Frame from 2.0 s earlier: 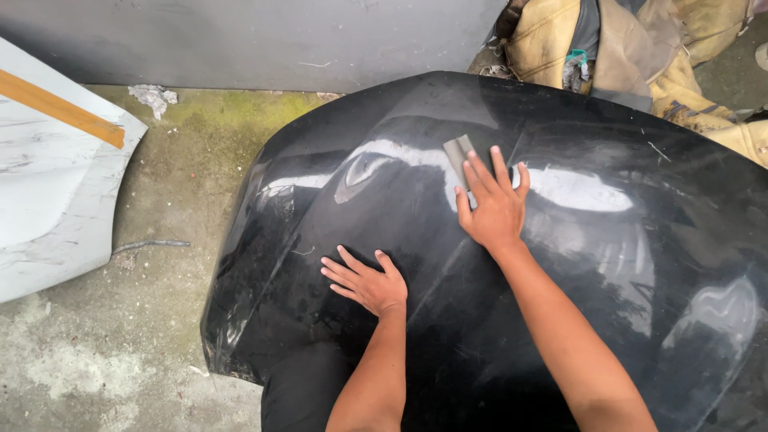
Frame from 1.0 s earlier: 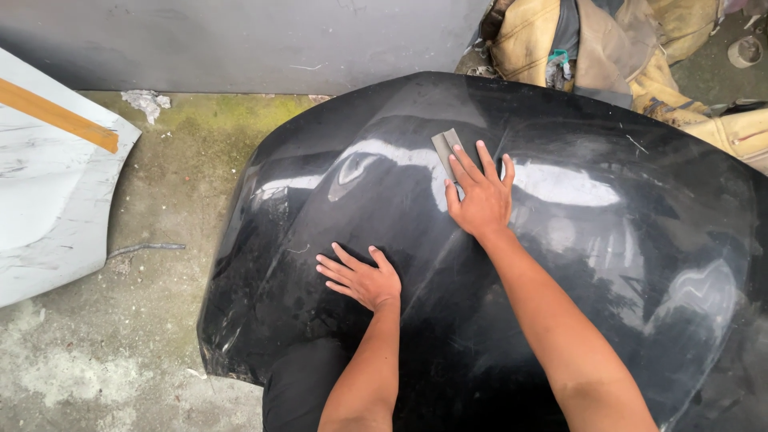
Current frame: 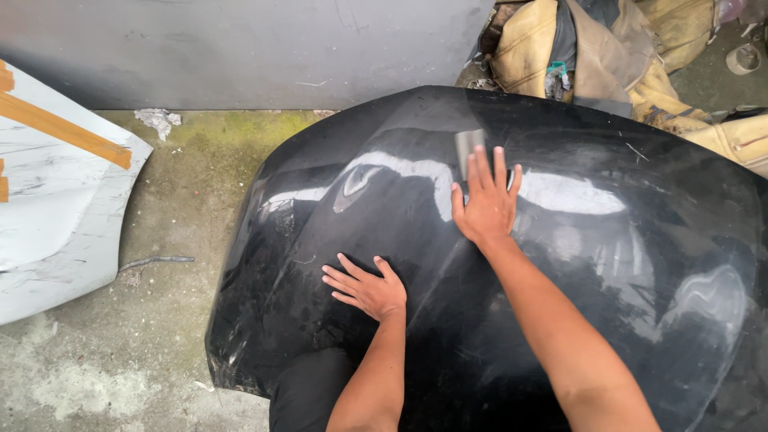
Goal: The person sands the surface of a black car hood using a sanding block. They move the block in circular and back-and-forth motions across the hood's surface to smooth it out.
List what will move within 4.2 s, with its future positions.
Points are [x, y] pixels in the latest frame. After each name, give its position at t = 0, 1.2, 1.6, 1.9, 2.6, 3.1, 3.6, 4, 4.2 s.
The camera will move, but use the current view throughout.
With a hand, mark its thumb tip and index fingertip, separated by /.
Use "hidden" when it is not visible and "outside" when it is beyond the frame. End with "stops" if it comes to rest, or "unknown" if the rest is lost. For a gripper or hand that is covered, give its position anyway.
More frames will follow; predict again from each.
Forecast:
grey sanding block: [472, 154] [460, 156] [463, 158] [465, 155] [451, 163] [400, 144] [402, 155] [407, 171] [468, 147]
left hand: [375, 260]/[340, 257] [379, 243]/[335, 232] [427, 210]/[345, 221] [436, 224]/[346, 218] [434, 226]/[343, 218] [436, 223]/[344, 217] [434, 225]/[346, 217] [430, 226]/[345, 217] [436, 225]/[346, 217]
right hand: [455, 184]/[470, 157] [451, 184]/[459, 156] [453, 189]/[462, 158] [442, 191]/[464, 154] [434, 196]/[453, 164] [385, 176]/[399, 145] [397, 193]/[404, 157] [403, 210]/[409, 173] [463, 178]/[468, 149]

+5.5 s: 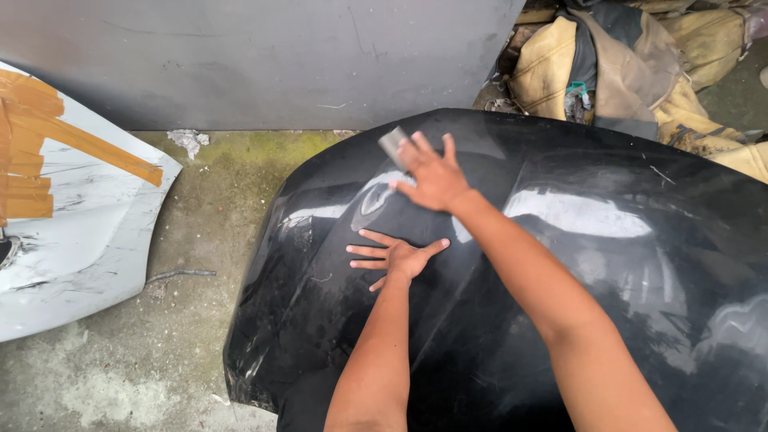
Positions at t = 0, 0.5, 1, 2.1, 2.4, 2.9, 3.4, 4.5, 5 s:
grey sanding block: [401, 149] [441, 131] [523, 144] [528, 146] [525, 146] [507, 153] [516, 153] [533, 147] [506, 156]
right hand: [392, 186]/[398, 153] [418, 157]/[437, 125] [503, 170]/[522, 147] [505, 172]/[527, 151] [502, 172]/[524, 149] [493, 176]/[508, 156] [500, 172]/[516, 154] [509, 170]/[532, 151] [501, 177]/[507, 160]

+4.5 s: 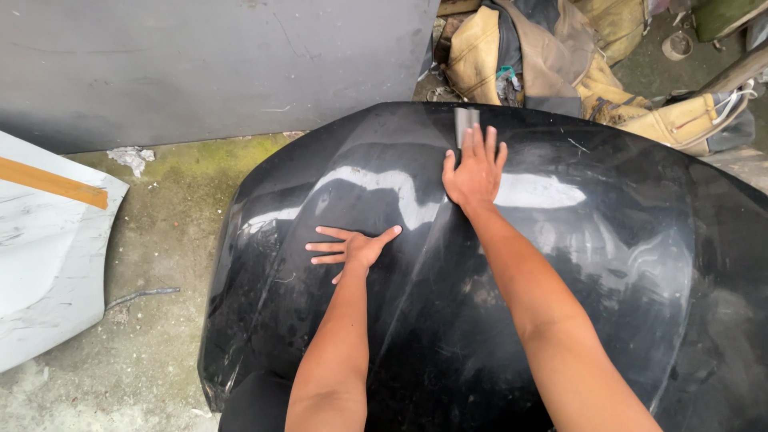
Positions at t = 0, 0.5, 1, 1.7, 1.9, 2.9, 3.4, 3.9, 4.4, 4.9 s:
grey sanding block: [467, 128] [443, 139] [425, 155] [440, 139] [429, 145] [501, 170] [494, 217] [495, 223] [500, 228] [489, 229]
left hand: [404, 226]/[317, 230] [404, 225]/[318, 230] [403, 224]/[318, 229] [407, 226]/[321, 231] [407, 227]/[322, 230] [407, 226]/[322, 230] [399, 222]/[317, 228] [377, 222]/[308, 233] [449, 275]/[365, 263] [453, 284]/[365, 261]
right hand: [448, 152]/[467, 132] [441, 159]/[445, 143] [435, 171]/[430, 160] [445, 158]/[442, 141] [428, 170]/[426, 152] [496, 201]/[504, 176] [476, 256]/[491, 225] [484, 268]/[494, 229] [495, 273]/[500, 233] [485, 276]/[491, 234]

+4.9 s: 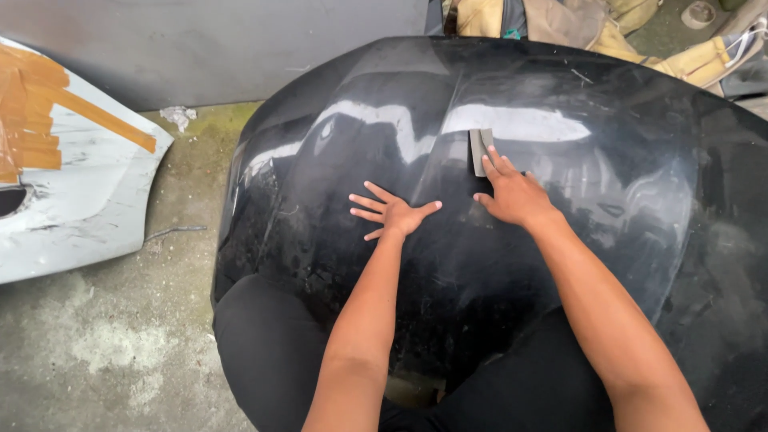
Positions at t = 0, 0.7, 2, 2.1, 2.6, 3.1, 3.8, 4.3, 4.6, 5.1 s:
grey sanding block: [482, 152] [503, 149] [560, 141] [553, 142] [484, 157] [491, 155] [530, 152] [524, 151] [491, 164] [560, 145]
right hand: [478, 197]/[485, 161] [494, 193]/[509, 157] [529, 171]/[557, 147] [516, 177]/[549, 150] [474, 195]/[488, 160] [474, 204]/[492, 162] [501, 198]/[529, 161] [508, 187]/[526, 157] [472, 213]/[487, 169] [531, 174]/[559, 151]

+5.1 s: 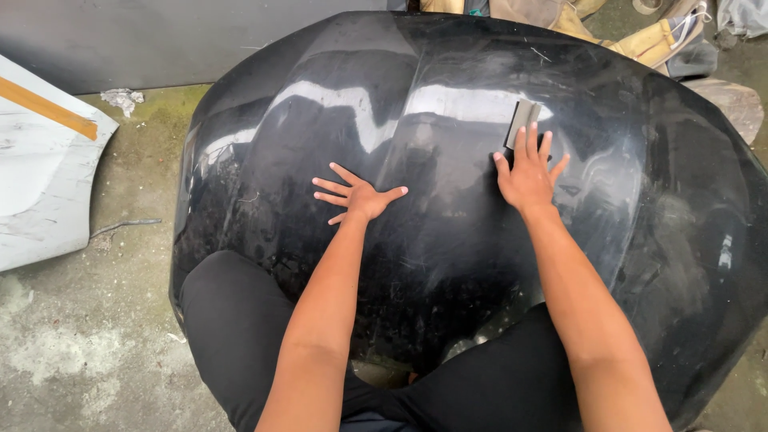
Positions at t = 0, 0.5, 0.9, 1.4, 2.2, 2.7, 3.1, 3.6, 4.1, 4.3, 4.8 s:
grey sanding block: [523, 125] [485, 132] [435, 154] [530, 126] [516, 124] [488, 127] [444, 144] [538, 120] [489, 124] [510, 121] [507, 106]
right hand: [496, 154]/[522, 131] [467, 171]/[487, 138] [424, 204]/[437, 162] [498, 157]/[528, 135] [484, 159]/[513, 134] [477, 165]/[491, 135] [434, 194]/[447, 153] [505, 147]/[533, 129] [473, 163]/[492, 134] [485, 157]/[508, 131] [505, 114]/[503, 117]

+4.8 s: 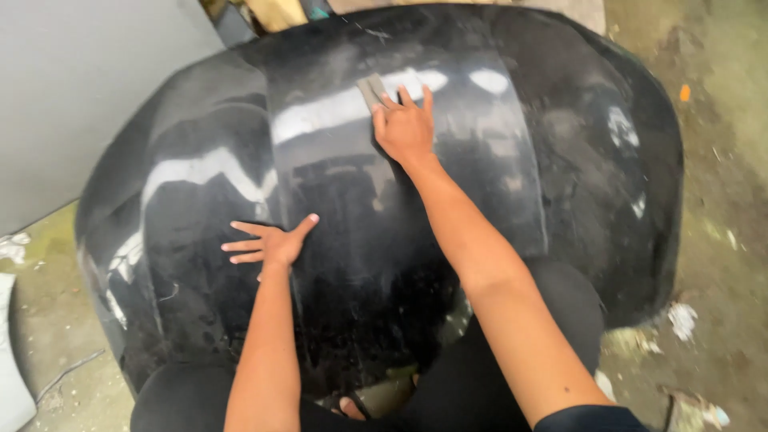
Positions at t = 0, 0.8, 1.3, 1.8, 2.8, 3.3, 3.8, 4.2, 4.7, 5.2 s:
grey sanding block: [376, 97] [380, 96] [369, 92] [329, 168] [424, 109] [402, 135] [429, 104] [367, 130] [449, 86] [367, 129]
left hand: [317, 214]/[234, 227] [320, 221]/[240, 228] [323, 223]/[240, 229] [326, 214]/[244, 221] [322, 223]/[239, 226] [365, 205]/[313, 168] [389, 235]/[330, 179] stops
right hand: [376, 106]/[378, 108] [378, 116]/[383, 109] [359, 133]/[373, 96] [339, 202]/[333, 172] [413, 138]/[428, 113] [394, 178]/[405, 141] [416, 138]/[430, 108] [364, 172]/[367, 130] [429, 115]/[451, 90] [369, 164]/[372, 128]

